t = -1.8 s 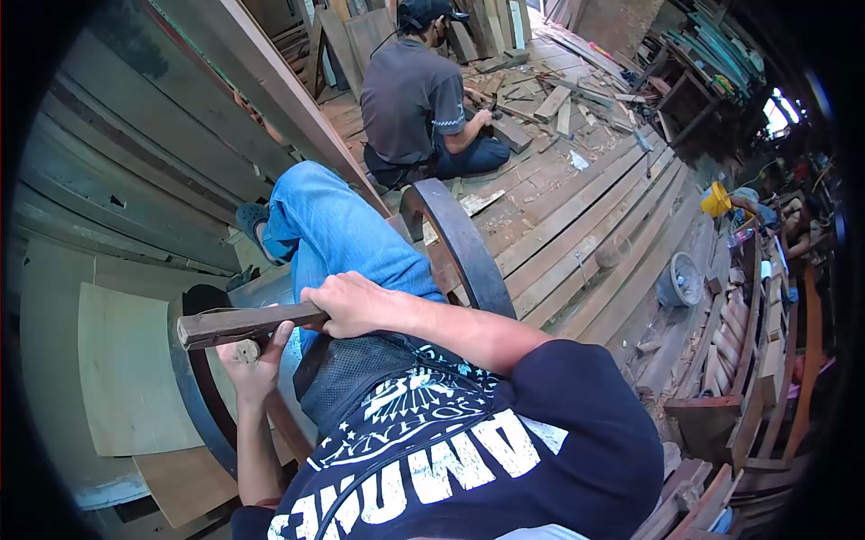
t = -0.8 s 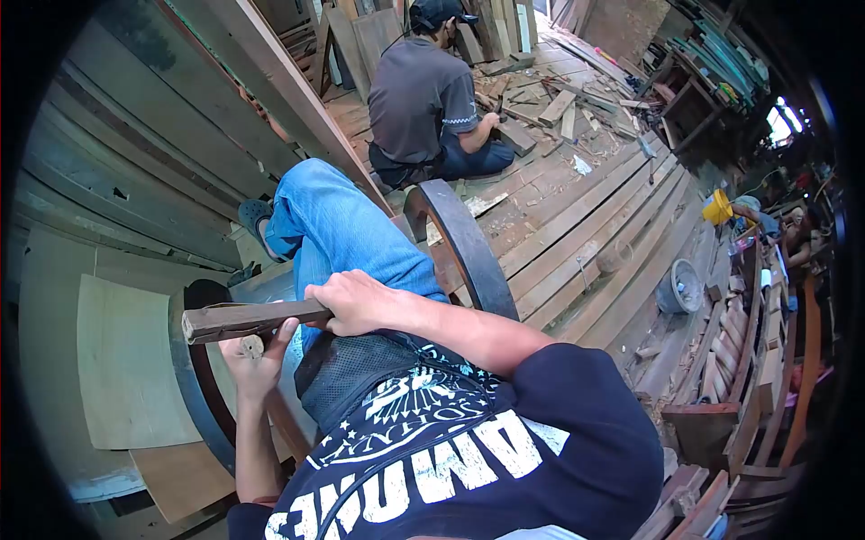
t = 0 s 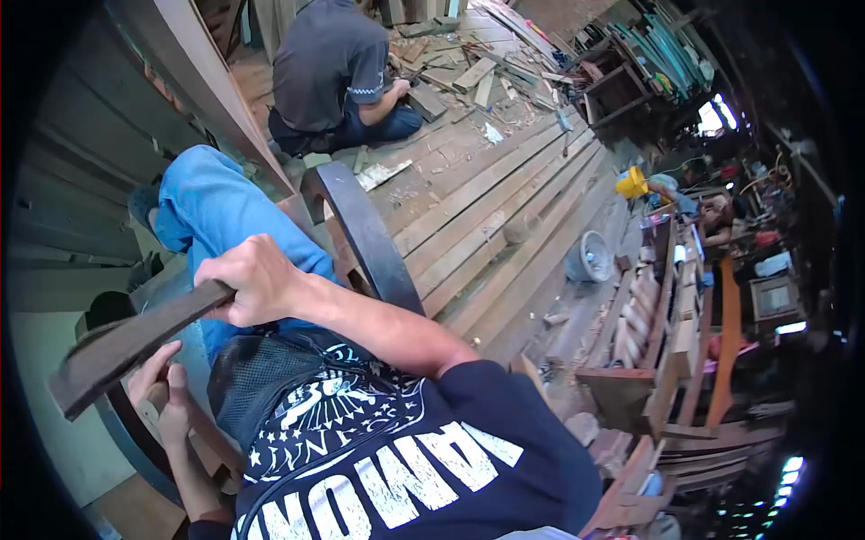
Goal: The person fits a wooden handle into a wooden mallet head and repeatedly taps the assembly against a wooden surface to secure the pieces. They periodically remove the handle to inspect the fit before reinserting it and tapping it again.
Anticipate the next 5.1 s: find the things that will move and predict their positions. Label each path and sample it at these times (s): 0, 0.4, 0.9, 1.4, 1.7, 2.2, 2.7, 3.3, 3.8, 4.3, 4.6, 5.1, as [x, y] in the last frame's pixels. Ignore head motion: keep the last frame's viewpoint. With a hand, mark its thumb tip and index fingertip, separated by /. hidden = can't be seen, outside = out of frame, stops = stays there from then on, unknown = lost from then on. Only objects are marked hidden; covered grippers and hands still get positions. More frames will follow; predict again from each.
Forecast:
flat wooden bar with sandpaper strip: [160, 324] [251, 79] [303, 89] [288, 111] [289, 113] [273, 122] [128, 104] [64, 295] [61, 288] [55, 281] [52, 285] [56, 296]
round wooden handle: [157, 394] [153, 304] [317, 15] [256, 77] [141, 152] [123, 261] [54, 349] [49, 379] [53, 357] [50, 362] stops
left hand: [179, 360]/[173, 346] [179, 272]/[184, 270] [346, 44]/[350, 32] [290, 63]/[275, 75] [171, 130]/[170, 145] [143, 235]/[157, 211] [44, 342]/[84, 332] [42, 368]/[61, 350] [48, 340]/[69, 340] [44, 344]/[69, 346] [44, 345]/[69, 354] [48, 350]/[73, 360]
right hand: [209, 309]/[210, 285] [242, 143]/[251, 151] [306, 123]/[319, 140] [287, 152]/[317, 150] [288, 146]/[306, 158] [263, 164]/[283, 162] [164, 187]/[173, 146] [166, 361]/[99, 283] [155, 353]/[96, 274] [150, 351]/[94, 267] [151, 356]/[93, 270] [154, 364]/[98, 273]

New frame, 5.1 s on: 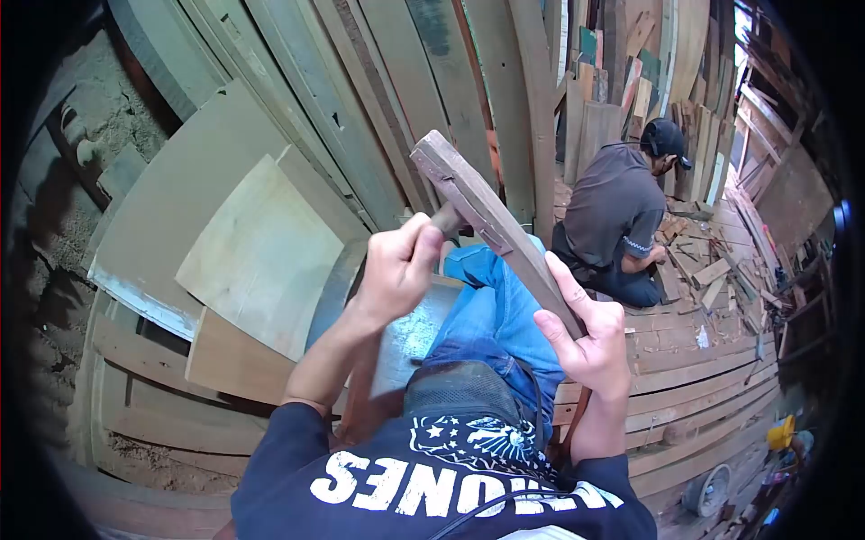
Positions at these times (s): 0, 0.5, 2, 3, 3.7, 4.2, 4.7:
flat wooden bar with sandpaper strip: [503, 232] [502, 237] [501, 236] [494, 240] [500, 244] [495, 247] [491, 250]
round wooden handle: [422, 240] [405, 233] [409, 238] [410, 257] [418, 277] [400, 261] [399, 263]
left hand: [449, 239]/[440, 260] [430, 229]/[423, 247] [453, 244]/[443, 225] [461, 276]/[449, 247] [462, 291]/[454, 253] [428, 260]/[430, 228] [444, 264]/[429, 216]
right hand: [540, 314]/[553, 255] [543, 324]/[556, 261] [539, 317]/[551, 257] [536, 341]/[552, 274] [539, 346]/[557, 275] [538, 344]/[553, 277] [535, 346]/[547, 279]

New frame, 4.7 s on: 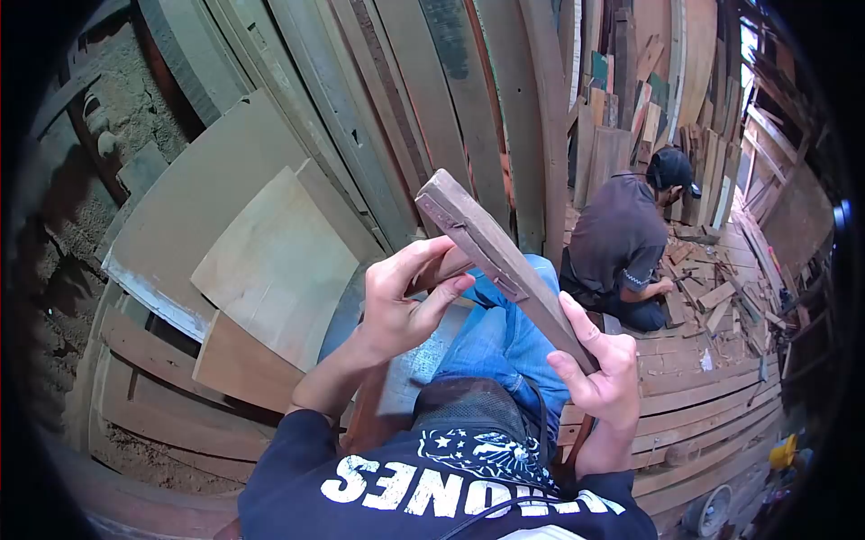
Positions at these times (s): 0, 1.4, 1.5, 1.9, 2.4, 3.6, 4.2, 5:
flat wooden bar with sandpaper strip: [510, 267] [511, 264] [509, 265] [515, 263] [514, 261] [515, 263] [518, 259] [561, 234]
round wooden handle: [426, 275] [421, 273] [419, 273] [417, 268] [426, 267] [417, 266] [435, 288] [452, 302]
left hand: [466, 279]/[455, 234] [458, 278]/[455, 234] [457, 278]/[454, 235] [446, 274]/[454, 226] [463, 278]/[467, 234] [452, 276]/[464, 234] [467, 283]/[481, 250] [493, 318]/[496, 273]
right hand: [547, 357]/[561, 294] [552, 353]/[569, 294] [548, 357]/[563, 298] [548, 353]/[565, 293] [549, 355]/[566, 293] [546, 354]/[566, 292] [551, 358]/[569, 295] [561, 348]/[610, 273]

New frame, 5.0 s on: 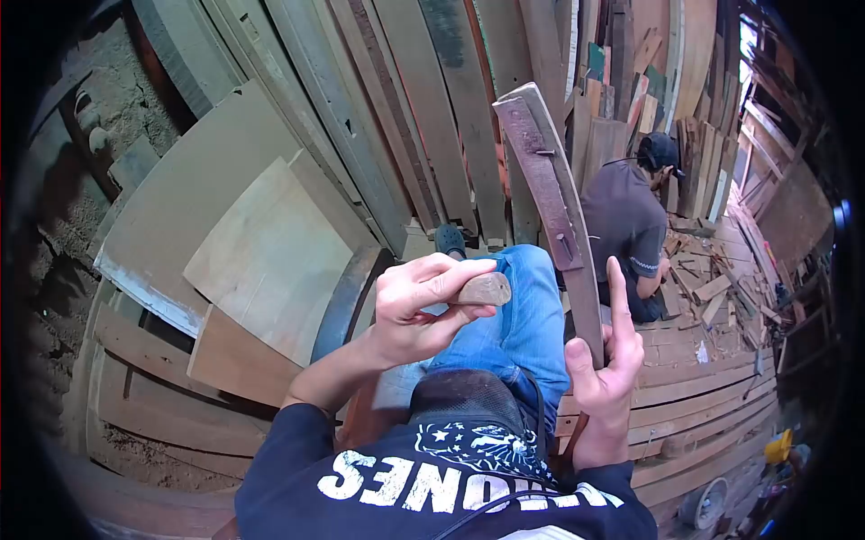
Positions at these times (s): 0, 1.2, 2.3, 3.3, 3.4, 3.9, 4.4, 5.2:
flat wooden bar with sandpaper strip: [561, 223] [404, 335] [495, 234] [513, 281] [510, 283] [518, 285] [519, 290] [521, 283]
round wooden handle: [449, 293] [455, 306] [436, 287] [420, 276] [423, 276] [437, 286] [450, 293] [451, 297]
left hand: [491, 309]/[494, 263] [482, 317]/[499, 287] [427, 282]/[471, 300] [447, 286]/[446, 257] [449, 288]/[447, 250] [465, 304]/[459, 263] [473, 318]/[472, 269] [477, 310]/[473, 281]
right hand: [562, 340]/[611, 264] [486, 387]/[513, 279] [541, 340]/[559, 274] [545, 353]/[547, 289] [542, 356]/[542, 289] [541, 351]/[542, 288] [538, 352]/[535, 294] [537, 350]/[541, 287]

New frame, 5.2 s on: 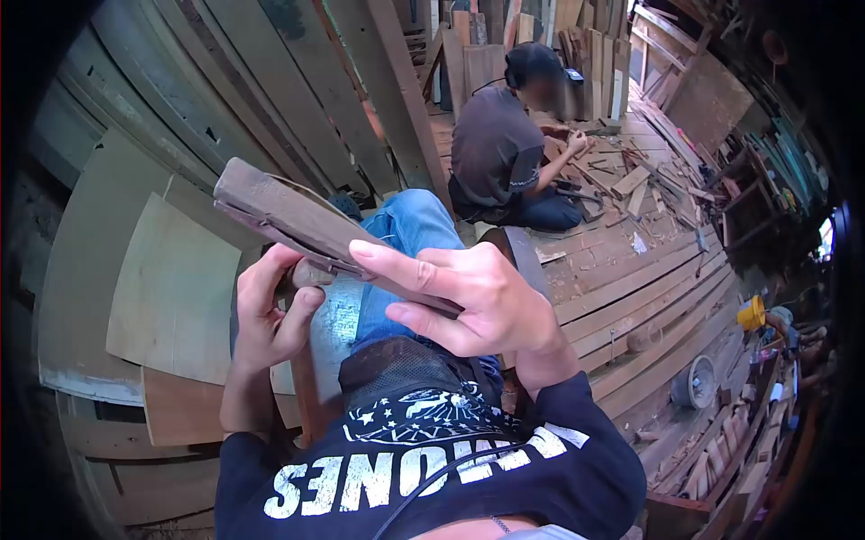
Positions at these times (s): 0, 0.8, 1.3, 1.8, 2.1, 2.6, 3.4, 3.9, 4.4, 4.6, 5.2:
flat wooden bar with sandpaper strip: [345, 246] [361, 222] [349, 221] [356, 214] [351, 220] [351, 218] [347, 220] [351, 206] [350, 207] [354, 205] [342, 221]
round wooden handle: [295, 283] [249, 276] [245, 272] [259, 279] [253, 270] [254, 278] [260, 276] [259, 279] [258, 283] [260, 288] [235, 270]
left hand: [326, 288]/[314, 257] [302, 274]/[277, 223] [292, 265]/[270, 222] [304, 261]/[283, 219] [294, 248]/[272, 208] [293, 255]/[270, 216] [318, 260]/[293, 221] [312, 262]/[289, 224] [305, 274]/[287, 234] [305, 269]/[276, 231] [282, 258]/[251, 222]
right hand: [402, 313]/[361, 244] [396, 296]/[364, 236] [386, 298]/[355, 235] [386, 289]/[356, 221] [385, 289]/[352, 223] [382, 294]/[352, 222] [375, 293]/[348, 219] [375, 290]/[353, 215] [372, 292]/[347, 215] [373, 291]/[353, 213] [370, 307]/[344, 228]

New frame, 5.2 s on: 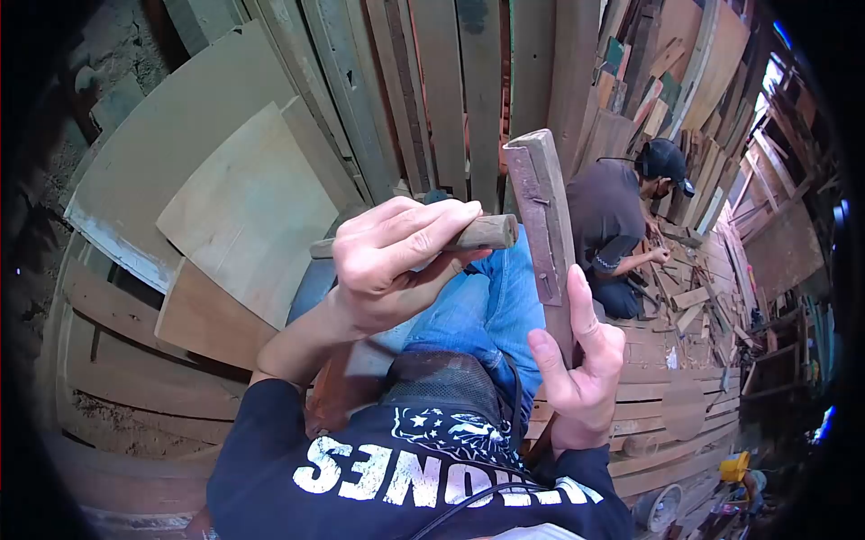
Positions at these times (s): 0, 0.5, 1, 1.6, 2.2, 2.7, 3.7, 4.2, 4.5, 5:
flat wooden bar with sandpaper strip: [551, 254] [535, 255] [537, 260] [533, 255] [531, 254] [530, 255] [529, 253] [529, 251] [534, 246] [541, 239]
round wooden handle: [419, 240] [423, 242] [445, 232] [450, 238] [450, 239] [435, 252] [425, 242] [417, 238] [426, 251] [434, 259]
left hand: [468, 252]/[476, 209] [471, 261]/[481, 207] [464, 247]/[472, 199] [464, 252]/[472, 203] [465, 251]/[472, 202] [472, 262]/[484, 209] [466, 250]/[475, 201] [469, 246]/[476, 196] [477, 254]/[487, 201] [478, 270]/[495, 219]
right hand: [530, 333]/[561, 264] [524, 334]/[546, 267] [533, 339]/[552, 272] [530, 335]/[548, 268] [531, 337]/[547, 268] [527, 337]/[544, 271] [526, 337]/[546, 267] [522, 332]/[542, 266] [522, 330]/[543, 263] [522, 320]/[545, 257]

